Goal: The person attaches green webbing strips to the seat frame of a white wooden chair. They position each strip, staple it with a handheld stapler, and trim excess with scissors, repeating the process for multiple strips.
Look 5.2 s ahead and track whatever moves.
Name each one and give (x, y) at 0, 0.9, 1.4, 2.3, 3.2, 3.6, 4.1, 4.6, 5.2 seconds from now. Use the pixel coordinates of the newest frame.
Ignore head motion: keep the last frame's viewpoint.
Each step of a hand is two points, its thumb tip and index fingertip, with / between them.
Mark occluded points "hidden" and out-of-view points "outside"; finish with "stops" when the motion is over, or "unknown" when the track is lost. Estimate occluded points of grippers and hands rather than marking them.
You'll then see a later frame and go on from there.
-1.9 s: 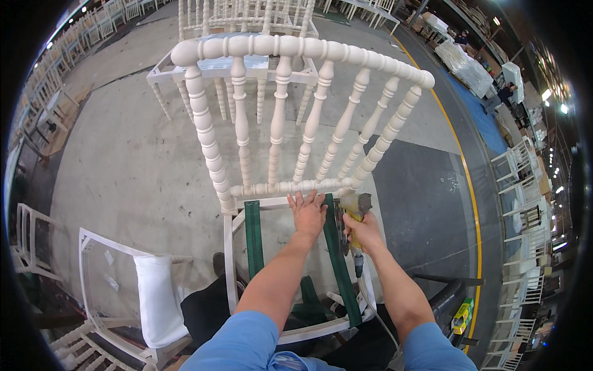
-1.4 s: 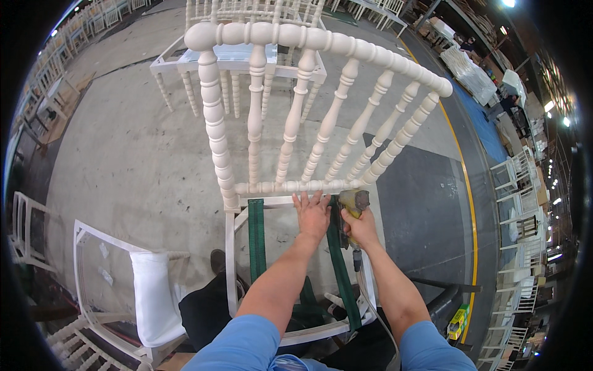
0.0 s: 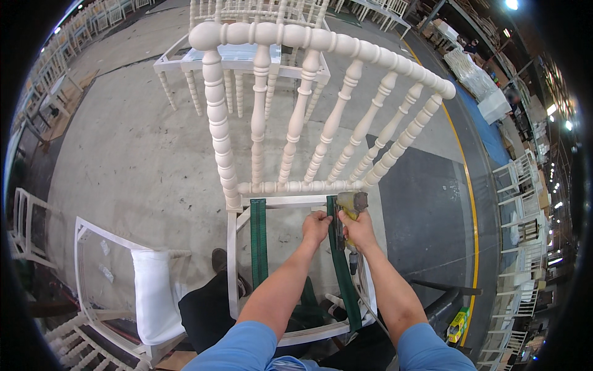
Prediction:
yellow pneumatic staple gun: (350, 215) (351, 214) (361, 217) (431, 340) (432, 345) stops
green webbing strip: (341, 264) (341, 264) (343, 263) (320, 275) (331, 260) (335, 239) (334, 242) (329, 240) (328, 235)
left hand: (332, 215)/(329, 217) (332, 216)/(329, 219) (342, 230)/(343, 232) (311, 321)/(320, 324) (326, 317)/(330, 320) (325, 320)/(322, 316) (334, 298)/(327, 284) (334, 301)/(324, 288) (345, 300)/(323, 292)
right hand: (339, 211)/(343, 208) (338, 212)/(341, 209) (352, 215)/(356, 212) (444, 332)/(434, 332) (377, 305)/(367, 304) (334, 284)/(327, 293) (342, 302)/(336, 309) (336, 306)/(330, 312) (338, 297)/(339, 296)

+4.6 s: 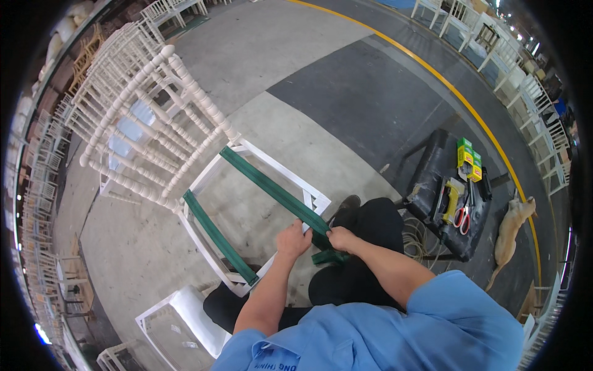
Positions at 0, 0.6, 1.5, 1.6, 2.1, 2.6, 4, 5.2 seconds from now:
yellow pneumatic staple gun: (450, 199) (450, 199) (450, 199) (450, 199) (450, 199) (450, 199) (450, 199) (334, 199)
green webbing strip: (274, 189) (269, 187) (266, 193) (266, 191) (262, 201) (264, 200) (262, 181) (271, 173)
left hand: (313, 230)/(299, 226) (319, 222)/(301, 229) (316, 228)/(298, 234) (315, 228)/(297, 234) (314, 234)/(299, 239) (314, 236)/(300, 239) (302, 188)/(306, 188) (311, 184)/(315, 183)
right hand: (326, 231)/(330, 240) (325, 223)/(330, 222) (322, 215)/(309, 213) (320, 212)/(308, 211) (317, 211)/(308, 210) (314, 209)/(306, 210) (394, 200)/(393, 198) (331, 211)/(333, 202)

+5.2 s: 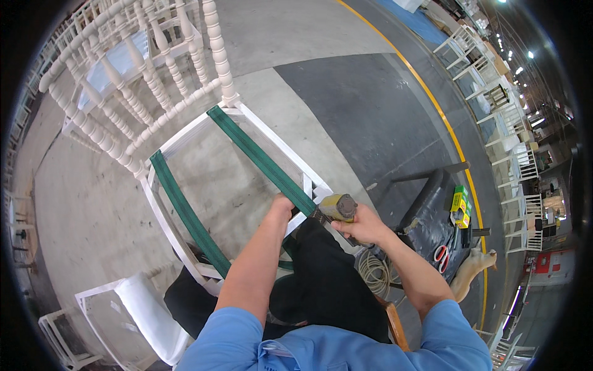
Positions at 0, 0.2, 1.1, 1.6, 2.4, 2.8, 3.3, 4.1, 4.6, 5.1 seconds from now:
yellow pneumatic staple gun: (339, 213) (336, 212) (362, 224) (393, 234) (336, 211) (332, 213) (331, 218) (442, 236) stops
red-and-white handled scissors: (442, 256) (442, 256) (442, 256) (442, 256) (442, 256) (442, 256) (442, 256) (442, 256) (443, 268) (383, 238)
green webbing strip: (262, 160) (261, 159) (264, 162) (269, 164) (263, 162) (257, 161) (257, 163) (310, 181) (287, 184) (292, 199)
left hand: (305, 185)/(308, 185) (306, 187)/(309, 187) (297, 199)/(297, 201) (310, 224)/(298, 213) (287, 190)/(297, 190) (287, 190)/(297, 191) (289, 191)/(297, 190) (283, 218)/(284, 216) (288, 225)/(288, 219) (289, 216)/(294, 222)
right hand: (332, 225)/(334, 215) (330, 225)/(331, 213) (353, 232)/(354, 219) (379, 238)/(380, 227) (326, 220)/(329, 209) (324, 223)/(327, 211) (324, 224)/(326, 215) (439, 225)/(435, 234) (436, 261)/(444, 252) (369, 241)/(370, 217)

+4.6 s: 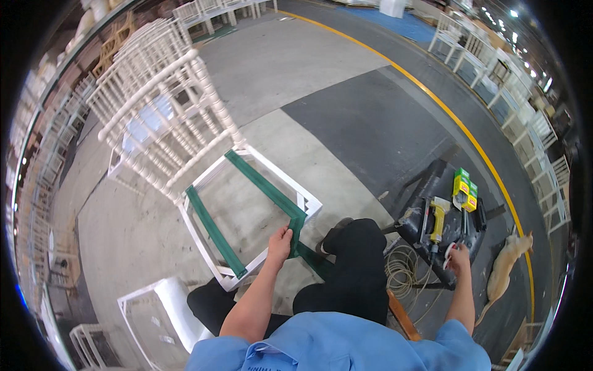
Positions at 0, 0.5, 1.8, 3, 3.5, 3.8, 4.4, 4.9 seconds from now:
red-and-white handled scissors: (452, 253) (351, 219) (318, 230) (453, 246) stops
green webbing strip: (266, 186) (267, 195) (262, 193) (290, 190) stops
green webbing strip: hidden hidden hidden (301, 262) (263, 246) (280, 255) (278, 264) (270, 261)
left hand: (291, 229)/(293, 225) (287, 220)/(293, 224) (275, 227)/(281, 230) (303, 267)/(300, 265) (229, 223)/(232, 221) (260, 245)/(258, 241) (261, 247)/(266, 253) (255, 247)/(248, 242)
right hand: (448, 249)/(458, 239) (354, 230)/(351, 210) (325, 239)/(317, 224) (393, 211)/(396, 202) (296, 277)/(291, 274) (299, 256)/(299, 252) (270, 248)/(266, 241) (263, 241)/(258, 235)

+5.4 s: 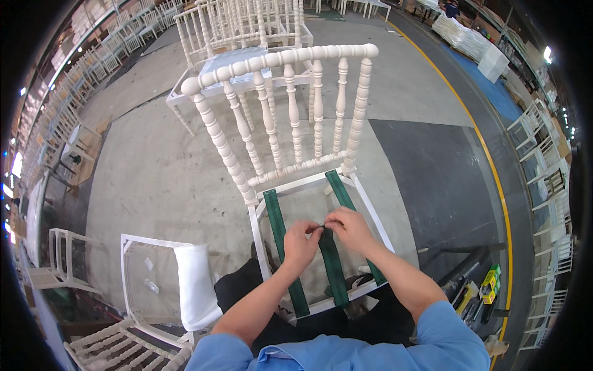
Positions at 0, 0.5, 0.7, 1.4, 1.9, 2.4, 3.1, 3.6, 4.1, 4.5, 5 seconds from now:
yellow pneumatic staple gun: (466, 297) hidden hidden hidden (469, 299) (481, 268) (321, 192) (318, 191) stops
green webbing strip: (332, 262) (323, 242) (324, 242) (324, 243) (324, 243) (325, 243) (326, 242) (323, 241) (326, 244) stops
left hand: (319, 230)/(315, 228) (302, 203)/(298, 190) (307, 204)/(301, 187) unknown
right hand: (329, 225)/(328, 221) (306, 182)/(307, 182) (304, 183)/(307, 182) (464, 281)/(470, 284) (461, 300)/(465, 302) (479, 258)/(482, 254) (311, 188)/(316, 194) (307, 187)/(313, 193) stops

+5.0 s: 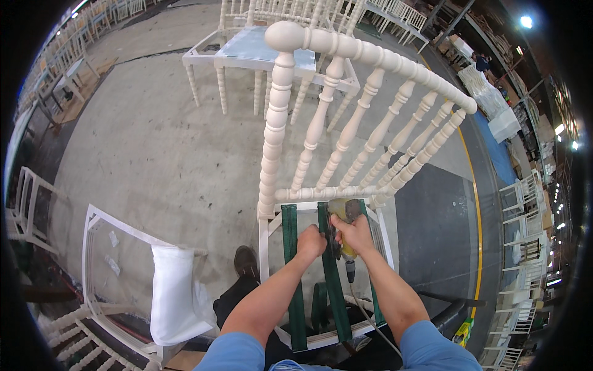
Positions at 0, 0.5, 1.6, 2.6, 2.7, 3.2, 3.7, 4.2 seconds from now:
yellow pneumatic staple gun: (344, 223) (351, 223) (438, 338) (435, 347) stops
green webbing strip: (332, 275) (334, 273) (324, 271) (322, 267) (329, 269) (328, 256) (325, 259) (324, 248)
left hand: (323, 235)/(316, 235) (327, 233)/(321, 235) (325, 313)/(333, 319) (326, 310)/(332, 312) (332, 318)/(339, 320) (324, 322)/(319, 315) (322, 311)/(317, 303) (336, 313)/(314, 306)
right hand: (330, 216)/(334, 222) (341, 217)/(343, 221) (453, 327)/(444, 329) (411, 333)/(404, 330) (359, 313)/(352, 315) (329, 307)/(324, 309) (329, 322)/(330, 323) (324, 307)/(326, 305)

